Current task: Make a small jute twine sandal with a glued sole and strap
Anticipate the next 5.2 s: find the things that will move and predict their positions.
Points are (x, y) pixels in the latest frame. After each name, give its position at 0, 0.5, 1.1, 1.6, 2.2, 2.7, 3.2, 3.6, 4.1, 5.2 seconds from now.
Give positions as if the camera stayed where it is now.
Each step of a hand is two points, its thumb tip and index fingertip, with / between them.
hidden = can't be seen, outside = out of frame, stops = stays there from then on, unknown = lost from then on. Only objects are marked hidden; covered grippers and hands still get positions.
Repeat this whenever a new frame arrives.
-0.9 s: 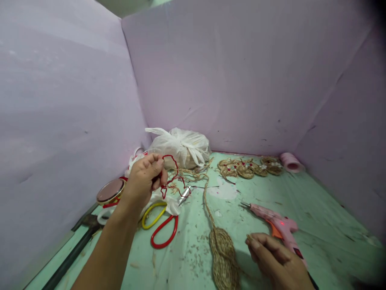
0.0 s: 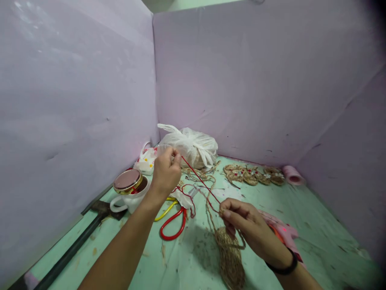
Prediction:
red string: (197, 180) (207, 185) (217, 216) (206, 192) (246, 221) (245, 237) (246, 232) (213, 210) stops
jute twine bundle: (230, 257) (230, 257) (239, 259) (238, 255) (242, 260) (241, 264) (242, 261) (244, 262) stops
left hand: (180, 155)/(182, 159) (176, 152)/(178, 156) (215, 195)/(211, 197) (173, 152)/(172, 157) (241, 235)/(243, 246) (241, 239)/(242, 247) (238, 228)/(249, 222) (241, 231)/(245, 242) (242, 234)/(247, 243) (243, 244)/(240, 250)
right hand: (219, 211)/(223, 220) (251, 212)/(251, 220) (240, 231)/(237, 238) (259, 231)/(257, 240) (253, 231)/(252, 239) (238, 239)/(240, 249) (243, 235)/(247, 250) (250, 236)/(251, 250) (251, 238)/(255, 252) (246, 248)/(248, 260)

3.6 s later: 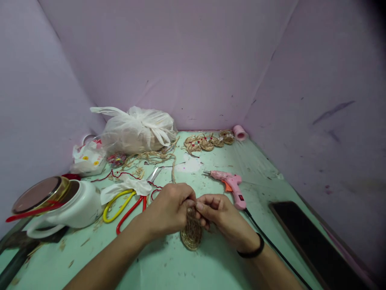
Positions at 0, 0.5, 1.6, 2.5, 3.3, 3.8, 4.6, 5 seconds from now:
red string: (156, 193) (156, 193) (155, 192) (155, 194) (194, 202) (185, 205) (187, 218) (189, 211)
left hand: (189, 202)/(194, 209) (190, 204)/(194, 210) (190, 213)/(188, 220) (195, 222)/(189, 221) (196, 199)/(194, 201) (190, 202)/(180, 208) (198, 208)/(196, 208) (198, 203)/(200, 199)
right hand: (194, 204)/(198, 215) (194, 206)/(201, 216) (194, 215)/(196, 225) (189, 224)/(193, 234) (193, 203)/(195, 209) (199, 196)/(203, 204) (188, 218)/(193, 225) (196, 200)/(199, 206)

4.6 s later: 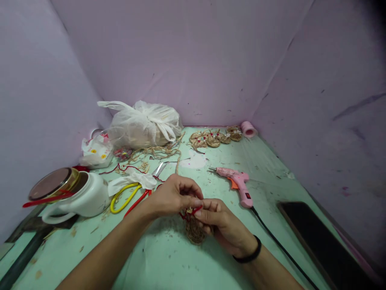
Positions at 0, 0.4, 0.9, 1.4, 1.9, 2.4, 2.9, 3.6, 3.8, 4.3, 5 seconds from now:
red string: (192, 213) (195, 206) (195, 208) (194, 207) (195, 204) (193, 203) (195, 206) (195, 205) (194, 205) (182, 206) (197, 201)
jute twine bundle: (195, 228) (195, 224) stops
left hand: (204, 203)/(201, 203) (204, 199)/(205, 194) (206, 191)/(200, 194) (201, 191)/(200, 195) (198, 192)/(203, 181) (197, 191)/(203, 196) (200, 194)/(200, 198) (199, 193)/(202, 185) (200, 198)/(204, 181) (195, 193)/(198, 182) (198, 196)/(196, 201)
right hand: (194, 213)/(199, 220) (202, 195)/(205, 202) (206, 190)/(206, 188) (206, 188)/(206, 188) (203, 190)/(204, 192) (204, 193)/(202, 194) (203, 195)/(202, 194) (203, 191)/(205, 191) (205, 191)/(205, 190) (202, 194)/(203, 191) (197, 198)/(199, 194)

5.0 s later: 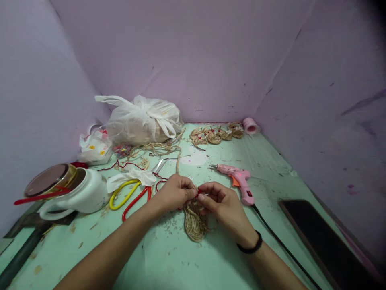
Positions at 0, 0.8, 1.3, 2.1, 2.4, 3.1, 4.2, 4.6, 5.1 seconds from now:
red string: (197, 199) (198, 194) (198, 191) (201, 190) (198, 193) (163, 186) stops
left hand: (198, 193)/(196, 198) (197, 195)/(200, 204) (194, 188)/(195, 194) (203, 191)/(204, 198) (199, 187)/(198, 194) (195, 193)/(195, 199) (199, 195)/(198, 208) (190, 200)/(195, 205) (193, 197)/(202, 200)
right hand: (197, 196)/(199, 191) (200, 193)/(199, 189) (204, 192)/(203, 186) (204, 189)/(206, 187) (201, 193)/(202, 187) (203, 200)/(199, 202) (197, 201)/(194, 202) (197, 201)/(197, 202) (201, 203)/(200, 205)

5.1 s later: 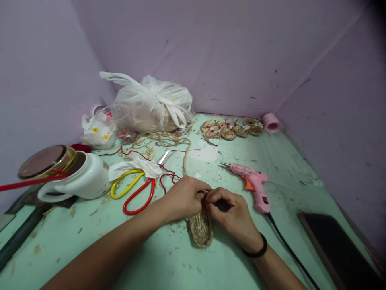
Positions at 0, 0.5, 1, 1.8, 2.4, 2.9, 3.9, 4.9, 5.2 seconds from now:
jute twine bundle: (201, 226) (200, 224) (201, 224) (202, 226) (200, 225) (201, 227) (201, 224) (205, 236) (202, 232)
left hand: (201, 196)/(211, 201) (200, 196)/(208, 197) (200, 195)/(205, 199) (190, 198)/(200, 198) (199, 192)/(207, 193) (198, 196)/(200, 196) (201, 194)/(203, 201) (201, 214)/(202, 221) (201, 214)/(197, 222)
right hand: (209, 204)/(209, 206) (212, 200)/(209, 203) (212, 199)/(207, 203) (213, 200)/(209, 204) (210, 200)/(208, 209) (211, 199)/(209, 206) (217, 207)/(212, 204) (217, 216)/(228, 227) (210, 211)/(225, 226)

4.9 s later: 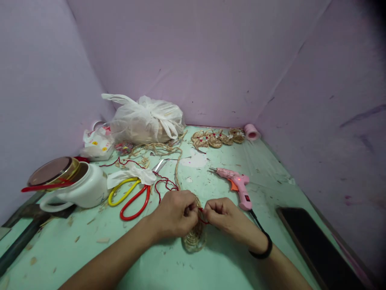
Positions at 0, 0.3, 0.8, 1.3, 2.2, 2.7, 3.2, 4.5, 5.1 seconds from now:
red string: (166, 187) (166, 187) (165, 186) (161, 187) (166, 209) (169, 210) (170, 205) (167, 208) (163, 210)
jute twine bundle: (194, 231) (192, 227) (191, 221) (192, 227) (192, 232) (193, 231) (192, 218) (188, 216) (185, 218)
scissors with red and yellow handles: (136, 190) (136, 190) (136, 190) (136, 190) (137, 196) (33, 280) (212, 241) (194, 232) (197, 228)
left hand: (191, 213)/(192, 218) (191, 213)/(187, 220) (193, 197)/(198, 190) (193, 199)/(192, 205) (130, 205)/(131, 197) outside (230, 263)/(220, 247) (212, 264)/(206, 245) (205, 259)/(206, 242)
right hand: (204, 213)/(214, 221) (197, 208)/(211, 220) (206, 198)/(213, 214) (198, 202)/(196, 196) (217, 201)/(218, 185) (213, 197)/(215, 187) (230, 181)/(230, 179) (209, 201)/(210, 200) (211, 208)/(211, 205)

